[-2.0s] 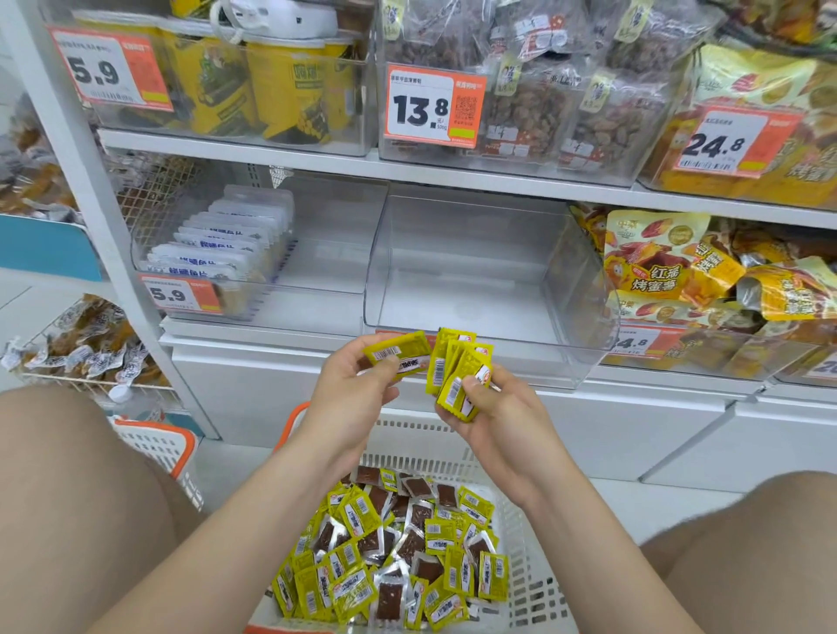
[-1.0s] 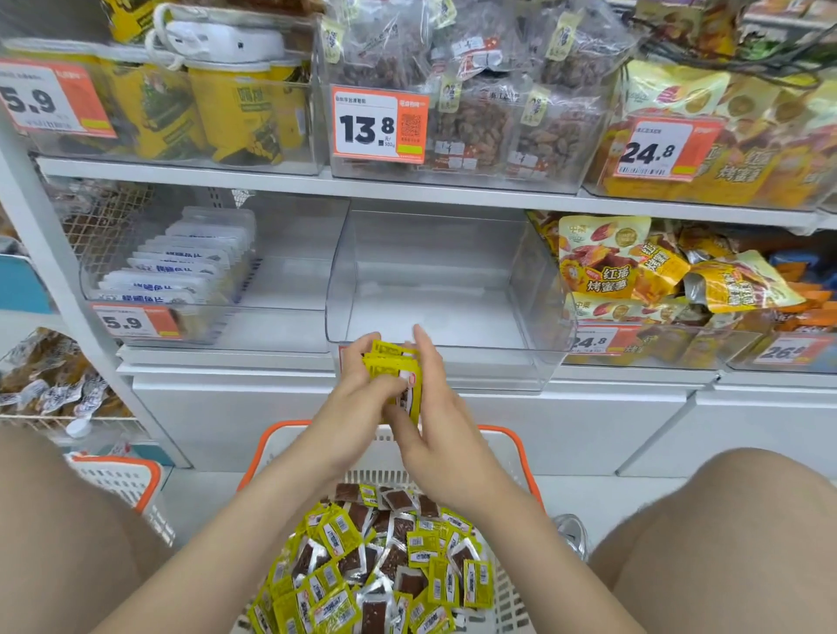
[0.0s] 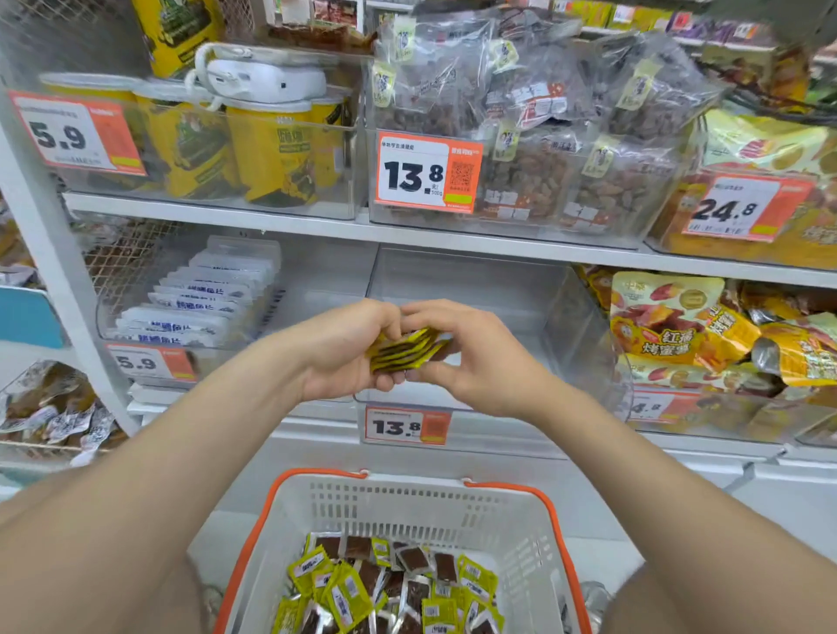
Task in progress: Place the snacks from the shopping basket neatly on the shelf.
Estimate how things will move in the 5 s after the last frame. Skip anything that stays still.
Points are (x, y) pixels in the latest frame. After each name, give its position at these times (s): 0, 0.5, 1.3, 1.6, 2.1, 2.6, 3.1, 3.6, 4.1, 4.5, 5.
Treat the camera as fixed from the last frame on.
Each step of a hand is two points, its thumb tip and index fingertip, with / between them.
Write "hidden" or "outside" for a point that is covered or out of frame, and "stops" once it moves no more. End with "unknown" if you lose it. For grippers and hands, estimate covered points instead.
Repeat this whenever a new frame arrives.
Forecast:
stack of yellow snack packets: (404, 349) (410, 326) (399, 325) (400, 324) (401, 313) stops
left hand: (397, 336)/(429, 355) (369, 336)/(359, 303) (361, 339)/(361, 322) (362, 336)/(361, 320) (364, 334)/(358, 326) (358, 331)/(359, 315) (351, 571)/(344, 575) (343, 633)/(362, 579) (359, 629)/(347, 599) outside/(357, 629) (367, 574)/(342, 558)
right hand: (409, 370)/(396, 327) (416, 333)/(423, 315) (393, 325)/(410, 322) (395, 329)/(423, 310) (398, 319)/(421, 314) (423, 312)/(434, 311) (423, 563)/(428, 568) (460, 605)/(447, 584) (444, 624)/(452, 613) outside (436, 558)/(435, 569)

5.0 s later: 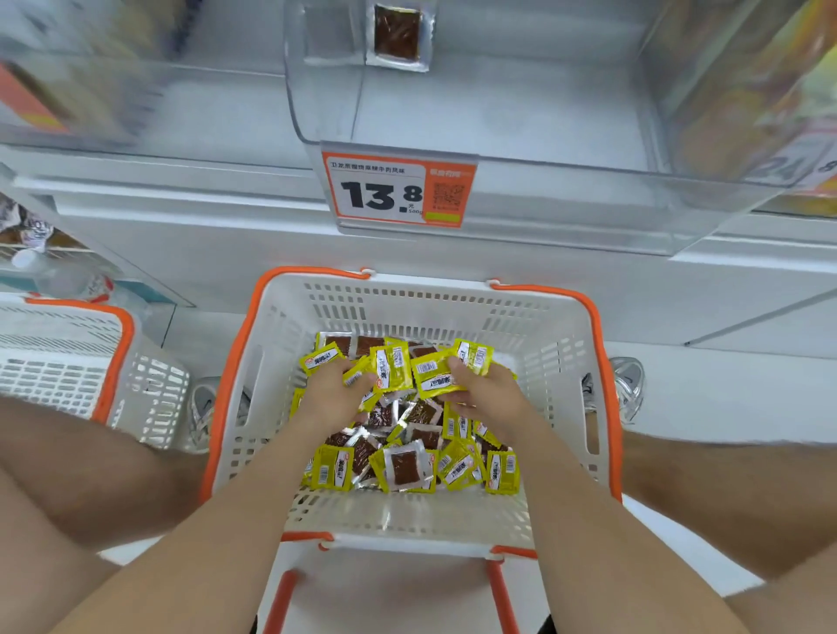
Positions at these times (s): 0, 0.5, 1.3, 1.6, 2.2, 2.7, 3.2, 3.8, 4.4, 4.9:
stack of yellow snack packets: (416, 367) (419, 354) (448, 326) (432, 334) (440, 319) (448, 280) (469, 271) (436, 287) (399, 218) outside
left hand: (374, 373)/(348, 357) (384, 360)/(385, 355) (399, 285)/(425, 293) (394, 289)/(428, 270) (426, 325)/(442, 286) (406, 283)/(415, 227) (430, 218)/(464, 192) (443, 299)/(446, 213) (376, 107)/(444, 196) outside/(249, 4)
right hand: (450, 361)/(448, 370) (434, 341)/(444, 342) (461, 337)/(468, 349) (434, 347)/(448, 356) (509, 259)/(501, 309) (490, 290)/(525, 293) (490, 281)/(482, 210) (444, 297)/(457, 221) (396, 266)/(423, 176) outside

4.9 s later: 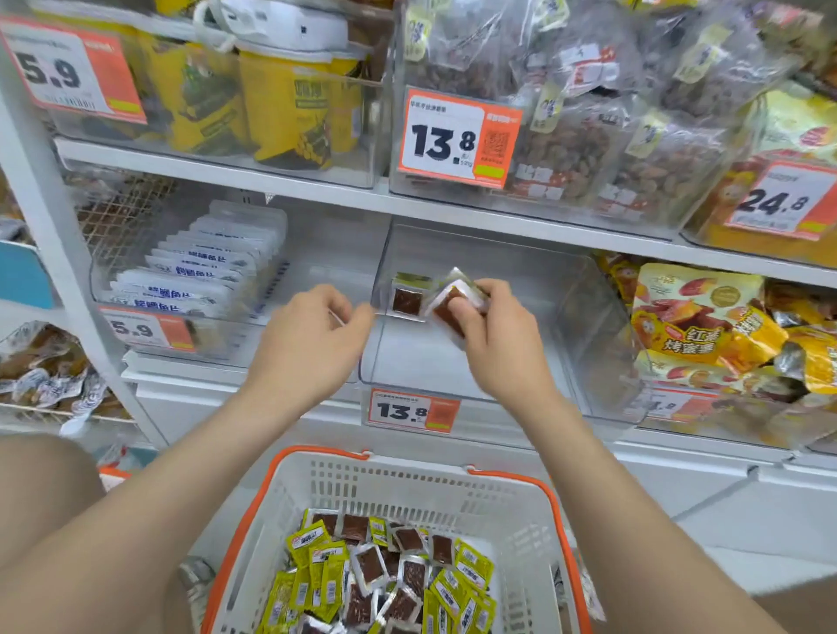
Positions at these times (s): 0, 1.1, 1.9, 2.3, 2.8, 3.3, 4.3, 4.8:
stack of yellow snack packets: (455, 303) (413, 309) (418, 316) stops
stack of yellow snack packets: hidden hidden hidden hidden hidden hidden (396, 536) (381, 524)
left hand: (368, 302)/(353, 327) (372, 333)/(364, 323) (362, 512)/(355, 528) (306, 589)/(317, 570) (330, 616)/(346, 604) outside (384, 530)/(385, 519) (397, 491)/(398, 513)
right hand: (460, 300)/(469, 293) (411, 312)/(437, 309) (415, 501)/(410, 506) (445, 590)/(435, 582) (427, 625)/(448, 568) (421, 602)/(448, 575) (408, 522)/(417, 519) (411, 521)/(387, 509)

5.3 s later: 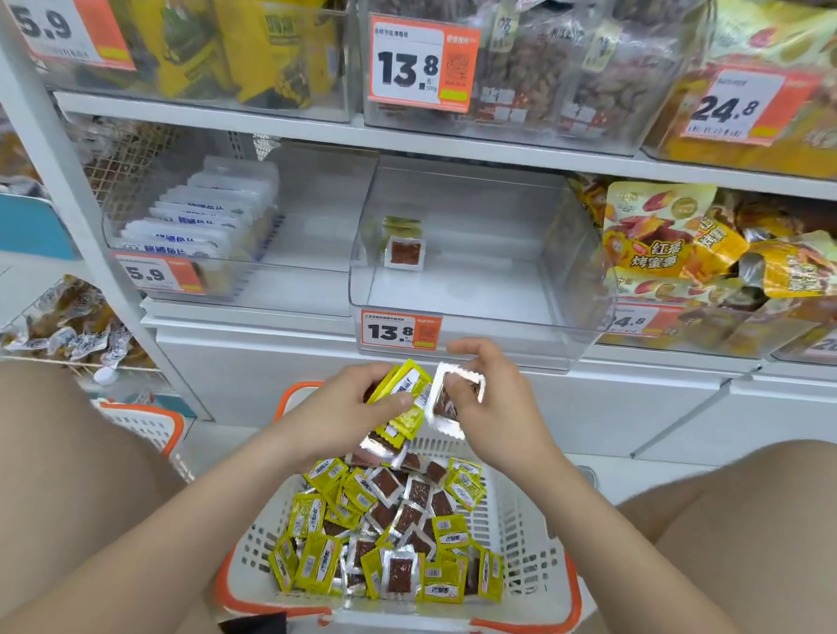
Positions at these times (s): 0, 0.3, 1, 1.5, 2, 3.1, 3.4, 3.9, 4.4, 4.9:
stack of yellow snack packets: (416, 400) (428, 390) (428, 363) (413, 358) (439, 362) (461, 363) (460, 364) (464, 348) (450, 341) (432, 361)
left hand: (414, 393)/(421, 393) (426, 373)/(433, 384) (401, 340)/(421, 346) (390, 332)/(416, 333) (408, 347)/(445, 323) (407, 348)/(434, 351) (419, 345)/(441, 351) (448, 368)/(444, 332) (427, 340)/(422, 322) (414, 342)/(420, 329)
right hand: (453, 373)/(447, 349) (452, 359)/(453, 355) (458, 353)/(473, 351) (426, 372)/(425, 357) (445, 365)/(454, 338) (477, 370)/(463, 354) (479, 376)/(471, 359) (473, 359)/(470, 340) (459, 356)/(464, 331) (445, 383)/(433, 353)

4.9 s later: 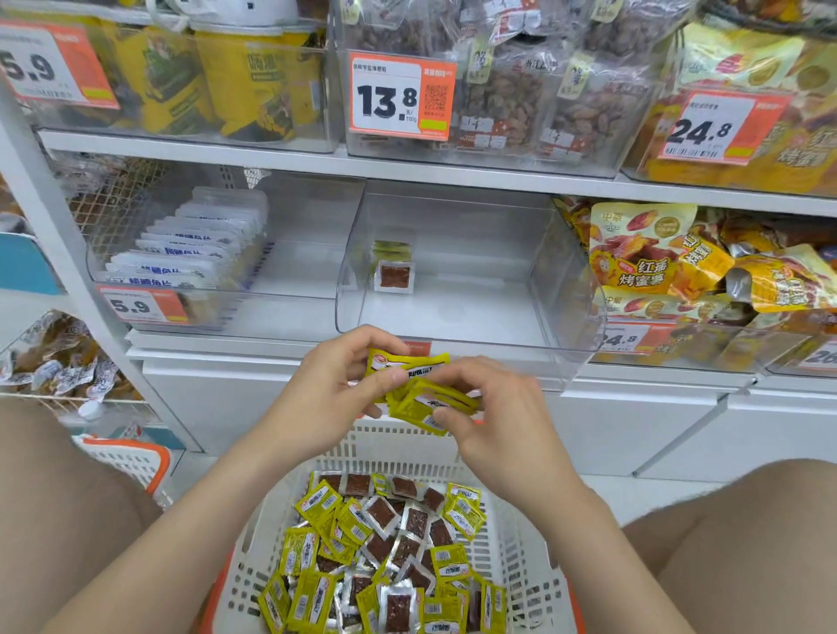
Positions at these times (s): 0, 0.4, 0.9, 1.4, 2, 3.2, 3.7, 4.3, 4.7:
stack of yellow snack packets: (420, 390) (411, 393) (429, 379) (392, 380) (416, 363) (399, 287) (386, 287) (385, 293) (386, 283)
left hand: (401, 370)/(407, 357) (414, 366)/(407, 354) (406, 355)/(431, 337) (357, 341)/(370, 341) (410, 350)/(413, 332) (346, 290)/(333, 282) (349, 279)/(333, 273) (344, 284)/(333, 277) (341, 292)/(334, 283)
right hand: (434, 412)/(421, 382) (424, 413)/(417, 388) (435, 391)/(446, 340) (391, 410)/(391, 363) (412, 362)/(416, 341) (409, 284)/(413, 269) (387, 286)/(407, 261) (380, 300)/(411, 278) (379, 286)/(408, 275)

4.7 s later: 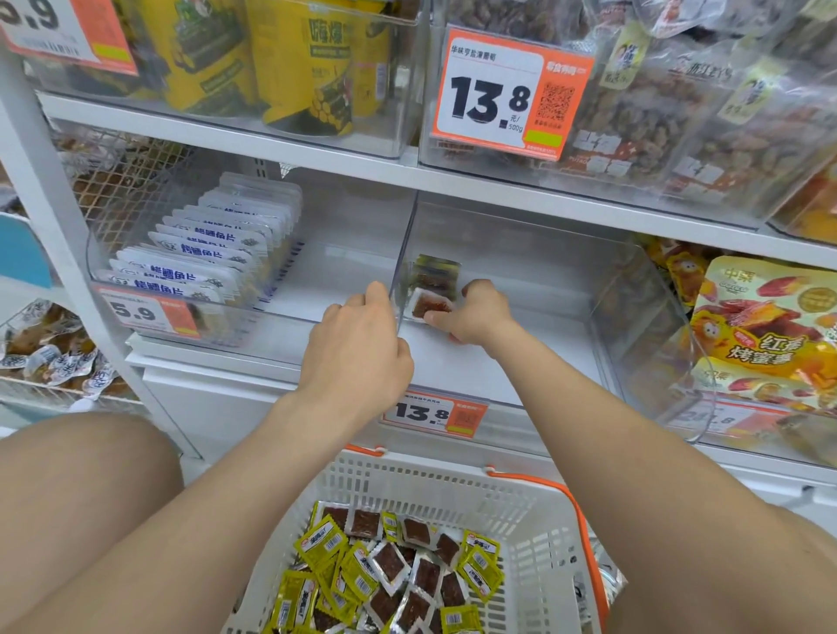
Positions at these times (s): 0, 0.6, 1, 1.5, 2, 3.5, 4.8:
bunch of yellow snack packets: hidden hidden hidden hidden hidden (376, 528) (426, 514)
bunch of yellow and silver snack packets: hidden hidden hidden hidden hidden (462, 521) (513, 483)
left hand: (386, 330)/(379, 318) (392, 324)/(381, 310) (390, 327)/(381, 311) (410, 472)/(398, 461) (327, 567)/(340, 552) (383, 529)/(379, 497) (447, 481)/(451, 458)
right hand: (422, 314)/(457, 303) (423, 321)/(450, 320) (423, 327)/(461, 314) (449, 446)/(433, 452) (474, 595)/(473, 597) (444, 534)/(467, 489) (482, 513)/(504, 444)

